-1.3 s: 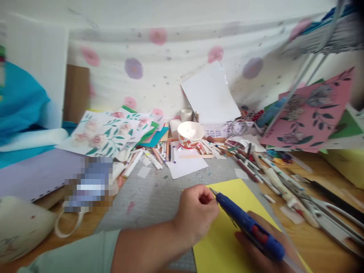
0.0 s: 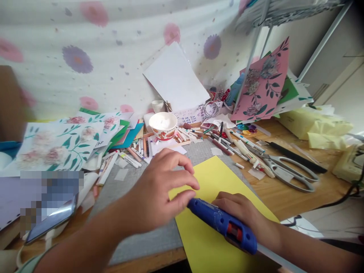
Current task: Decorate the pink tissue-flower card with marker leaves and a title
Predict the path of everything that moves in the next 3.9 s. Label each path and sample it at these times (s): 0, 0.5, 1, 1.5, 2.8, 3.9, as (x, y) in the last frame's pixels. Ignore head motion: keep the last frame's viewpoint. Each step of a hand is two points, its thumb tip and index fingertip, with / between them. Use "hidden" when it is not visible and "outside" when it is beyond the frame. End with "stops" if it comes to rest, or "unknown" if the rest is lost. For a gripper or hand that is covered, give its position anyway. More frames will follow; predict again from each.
blue hot glue gun: (222, 224) (221, 227) (224, 223) (222, 229) (220, 223) (225, 181)
left hand: (193, 195)/(202, 201) (181, 192)/(186, 204) (192, 204)/(195, 218) (196, 208)/(199, 216) (181, 214)/(185, 226) (234, 236)/(222, 232)
right hand: (218, 227)/(212, 220) (215, 229)/(208, 220) (218, 229)/(213, 220) (215, 229)/(209, 220) (214, 223)/(212, 220) (219, 197)/(215, 193)

